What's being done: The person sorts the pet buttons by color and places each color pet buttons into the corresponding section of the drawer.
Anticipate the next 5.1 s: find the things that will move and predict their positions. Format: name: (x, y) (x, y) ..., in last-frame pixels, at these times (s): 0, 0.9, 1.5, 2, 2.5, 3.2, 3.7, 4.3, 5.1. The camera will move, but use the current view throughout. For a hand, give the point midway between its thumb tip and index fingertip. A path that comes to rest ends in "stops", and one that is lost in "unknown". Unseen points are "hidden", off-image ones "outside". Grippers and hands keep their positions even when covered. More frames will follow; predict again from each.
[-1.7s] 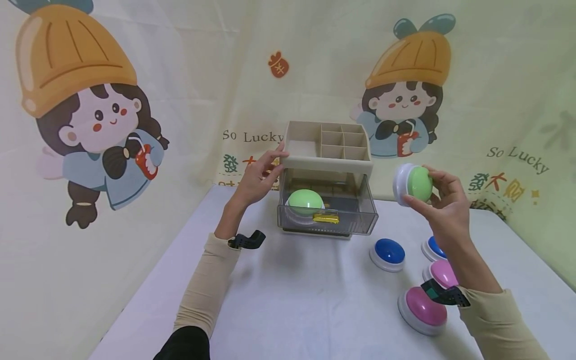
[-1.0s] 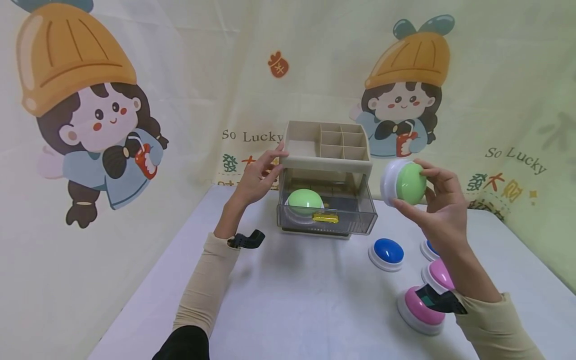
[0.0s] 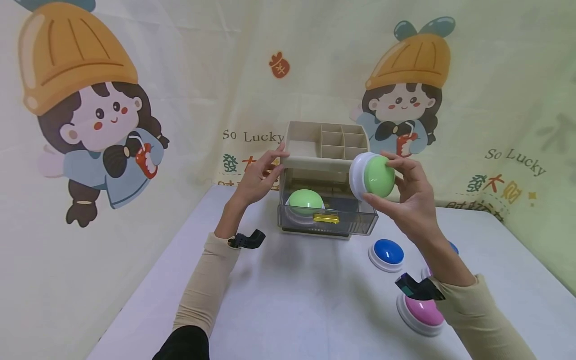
green pet button: (373, 177) (351, 188) (349, 195) (343, 202) stops
right hand: (377, 178) (353, 186) (349, 193) (350, 192) (356, 189) (353, 210) (342, 230) (332, 246) (324, 247)

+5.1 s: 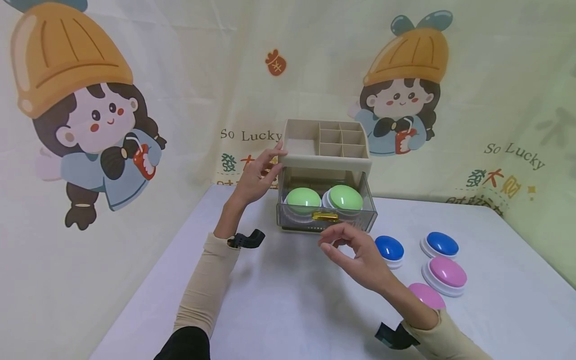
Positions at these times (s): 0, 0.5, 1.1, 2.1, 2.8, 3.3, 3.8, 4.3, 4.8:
translucent drawer with gold handle: (326, 207) (326, 207) (327, 204) (323, 188) (323, 180) stops
right hand: (323, 245) (327, 229) (331, 227) (323, 201) (322, 194) (322, 196) (321, 207) (318, 215) (323, 208)

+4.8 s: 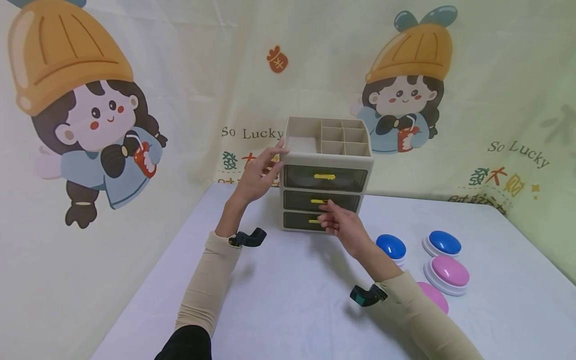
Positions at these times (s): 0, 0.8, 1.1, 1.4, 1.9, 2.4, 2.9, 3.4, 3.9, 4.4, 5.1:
translucent drawer with gold handle: (320, 202) (320, 203) (321, 205) (321, 208) (322, 214) (322, 219) (322, 223) stops
right hand: (325, 206) (326, 206) (326, 210) (326, 216) (327, 225) (328, 233) (329, 240) (324, 246) (318, 257) (317, 273) (335, 283)

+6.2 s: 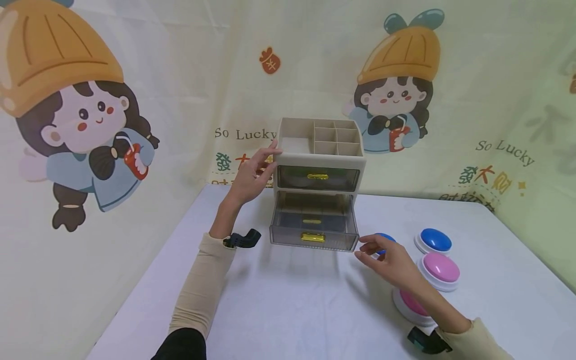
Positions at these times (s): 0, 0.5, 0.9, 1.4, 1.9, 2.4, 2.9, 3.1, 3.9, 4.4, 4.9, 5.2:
blue pet button: (383, 245) (383, 245) (383, 245) (383, 245) (379, 247) (377, 246) (382, 233) (385, 232) (385, 226) (384, 223) (379, 215) (370, 209)
right hand: (359, 250) (365, 247) (368, 242) (373, 238) (375, 246) (374, 246) (379, 229) (381, 228) (385, 219) (384, 216) (373, 211) (364, 206)

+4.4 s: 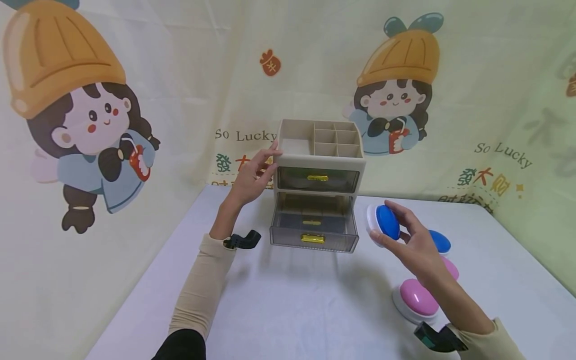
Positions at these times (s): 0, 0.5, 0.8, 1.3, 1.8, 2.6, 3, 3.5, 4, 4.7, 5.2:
blue pet button: (383, 224) (379, 216) (369, 210) (353, 207) (338, 206) (317, 211) (311, 210) (302, 212) (296, 214) (294, 225) (294, 225)
right hand: (384, 217) (373, 213) (364, 207) (349, 203) (334, 200) (311, 207) (302, 207) (293, 210) (287, 212) (292, 207) (302, 211)

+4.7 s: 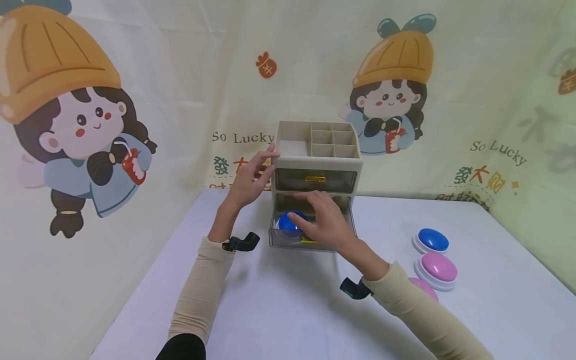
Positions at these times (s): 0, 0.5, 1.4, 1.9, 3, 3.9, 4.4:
right hand: (291, 208) (301, 212) (324, 215) (343, 212) (372, 203) (373, 213) (376, 216)

